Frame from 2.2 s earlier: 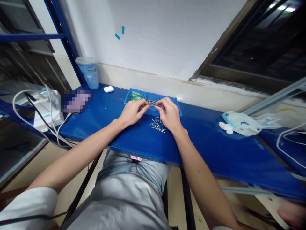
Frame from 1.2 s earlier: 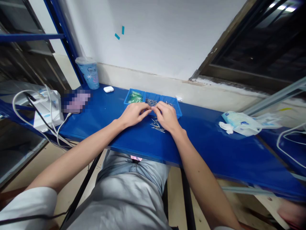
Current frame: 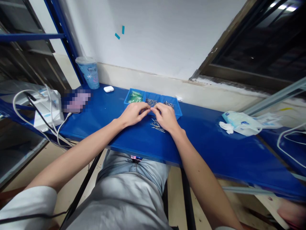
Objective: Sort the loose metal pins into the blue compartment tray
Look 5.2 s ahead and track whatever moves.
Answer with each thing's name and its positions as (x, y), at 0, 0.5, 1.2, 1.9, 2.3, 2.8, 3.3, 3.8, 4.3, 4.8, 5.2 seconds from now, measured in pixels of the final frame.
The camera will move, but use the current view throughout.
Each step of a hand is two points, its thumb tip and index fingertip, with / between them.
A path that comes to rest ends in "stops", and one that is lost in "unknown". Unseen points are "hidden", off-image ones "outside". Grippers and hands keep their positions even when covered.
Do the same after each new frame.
thin metal pin: hidden hidden hidden (152, 108) (151, 107) (150, 111) (149, 111) (151, 110) (152, 107) (186, 88) hidden
left hand: (149, 111)/(150, 112) (150, 106)/(148, 109) (152, 123)/(151, 121) (150, 112)/(149, 112) (148, 107)/(148, 108) (148, 112)/(150, 110) (148, 110)/(149, 111) (150, 110)/(151, 111) (150, 107)/(148, 111) (150, 119)/(154, 116) (148, 121)/(149, 121)
right hand: (152, 108)/(154, 114) (156, 105)/(155, 109) (179, 95)/(178, 93) (154, 107)/(153, 108) (154, 109)/(152, 111) (152, 111)/(152, 114) (149, 112)/(149, 110) (151, 111)/(149, 111) (155, 106)/(153, 109) (186, 95)/(182, 96) (182, 95)/(173, 101)

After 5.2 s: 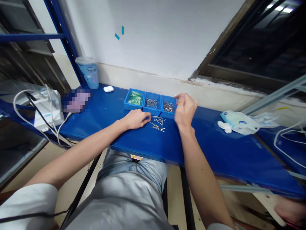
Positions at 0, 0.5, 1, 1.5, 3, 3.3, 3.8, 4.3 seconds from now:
left hand: (148, 120)/(148, 121) (149, 113)/(150, 112) (148, 112)/(149, 113) (150, 110)/(148, 112) (151, 118)/(151, 116) (151, 117)/(150, 117) (148, 110)/(148, 109) (148, 110)/(149, 111)
right hand: (180, 95)/(172, 101) (152, 110)/(152, 114) (149, 113)/(149, 113) (152, 110)/(150, 111) (167, 100)/(166, 98) (166, 102)/(164, 99) (155, 107)/(152, 110) (153, 109)/(151, 109)

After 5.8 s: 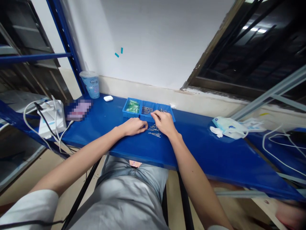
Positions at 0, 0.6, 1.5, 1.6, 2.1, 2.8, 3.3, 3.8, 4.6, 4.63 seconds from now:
thin metal pin: hidden hidden hidden hidden hidden hidden (152, 133) (146, 118) stops
left hand: (145, 129)/(145, 130) (148, 128)/(146, 129) (146, 119)/(146, 121) (147, 119)/(146, 122) (146, 118)/(145, 122) (146, 116)/(145, 120) (149, 134)/(149, 133) (146, 120)/(145, 120) stops
right hand: (152, 113)/(151, 117) (150, 114)/(149, 120) (149, 117)/(145, 116) (149, 117)/(145, 115) (148, 116)/(147, 119) (154, 112)/(152, 115) (176, 105)/(175, 101) (149, 119)/(147, 120) (148, 117)/(147, 118) (148, 116)/(147, 118)

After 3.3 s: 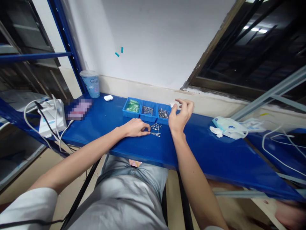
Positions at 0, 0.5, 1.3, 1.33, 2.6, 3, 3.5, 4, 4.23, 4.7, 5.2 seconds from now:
thin metal pin: (153, 133) (147, 118) (147, 117) (147, 116) (147, 125) (147, 123) (147, 120) (146, 116) (147, 115) (172, 101) hidden
left hand: (150, 134)/(149, 133) (146, 120)/(145, 120) (145, 119)/(146, 120) (145, 119)/(146, 120) (145, 124)/(143, 125) (146, 123)/(145, 123) (146, 120)/(145, 123) (146, 117)/(145, 118) (146, 116)/(145, 118) (149, 128)/(150, 126) (149, 129)/(150, 128)
right hand: (177, 105)/(175, 101) (150, 119)/(148, 119) (148, 117)/(148, 118) (149, 116)/(147, 117) (149, 124)/(146, 125) (149, 124)/(148, 127) (148, 120)/(148, 126) (149, 117)/(145, 120) (150, 115)/(147, 116) (177, 106)/(173, 109) (177, 105)/(178, 99)

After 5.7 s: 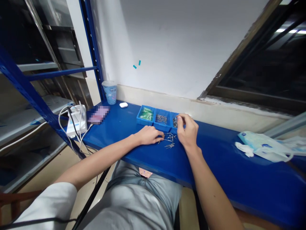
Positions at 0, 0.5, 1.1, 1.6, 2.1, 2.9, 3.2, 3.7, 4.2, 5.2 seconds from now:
thin metal pin: hidden hidden (162, 137) (161, 124) stops
left hand: (163, 140)/(163, 140) (158, 139)/(162, 140) (158, 136)/(159, 137) (158, 124)/(158, 125) (160, 126)/(159, 126) stops
right hand: (179, 117)/(175, 119) (177, 118)/(174, 118) (168, 121)/(167, 125) (163, 125)/(161, 124) stops

